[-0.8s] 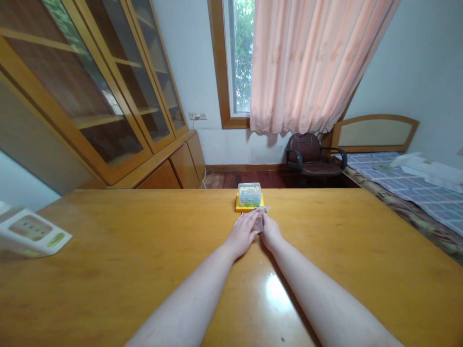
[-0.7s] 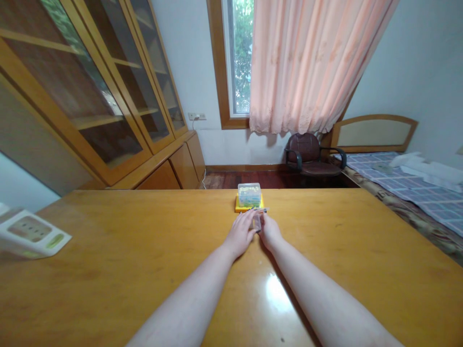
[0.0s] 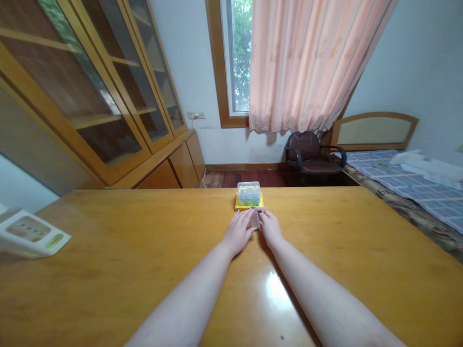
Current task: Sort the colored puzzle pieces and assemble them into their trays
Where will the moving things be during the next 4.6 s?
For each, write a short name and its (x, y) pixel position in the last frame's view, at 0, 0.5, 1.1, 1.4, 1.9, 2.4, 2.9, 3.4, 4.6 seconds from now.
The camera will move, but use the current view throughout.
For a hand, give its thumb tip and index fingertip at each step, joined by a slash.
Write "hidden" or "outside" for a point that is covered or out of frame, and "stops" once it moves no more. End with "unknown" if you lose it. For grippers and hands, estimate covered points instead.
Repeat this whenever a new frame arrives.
small clear plastic box with pale pieces: (253, 221) (250, 213) (248, 214) (252, 219) (253, 217) (242, 213) (247, 214) (245, 212) (196, 201)
left hand: (253, 228)/(256, 211) (248, 220)/(242, 205) (246, 221)/(245, 204) (251, 228)/(257, 211) (248, 225)/(251, 209) (245, 215)/(232, 199) (243, 213)/(243, 207) (238, 213)/(239, 206) (227, 203)/(225, 190)
right hand: (257, 212)/(256, 212) (262, 209)/(265, 205) (252, 216)/(250, 206) (258, 215)/(254, 211) (256, 214)/(253, 209) (245, 228)/(245, 210) (250, 220)/(249, 210) (250, 219)/(248, 209) (258, 211)/(259, 204)

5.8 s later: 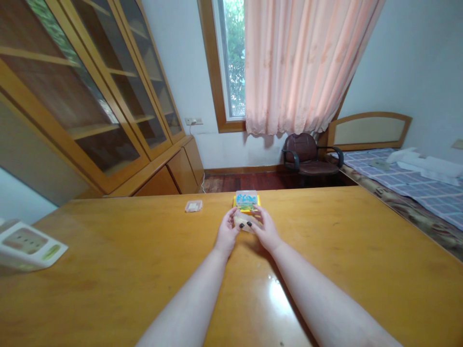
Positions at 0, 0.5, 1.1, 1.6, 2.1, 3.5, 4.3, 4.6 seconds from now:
right hand: (250, 223)/(253, 205) (245, 226)/(240, 216) (249, 225)/(244, 213) (250, 225)/(246, 212) (247, 225)/(243, 217) (254, 218)/(248, 213) (259, 217)/(254, 211) (260, 216)/(255, 212)

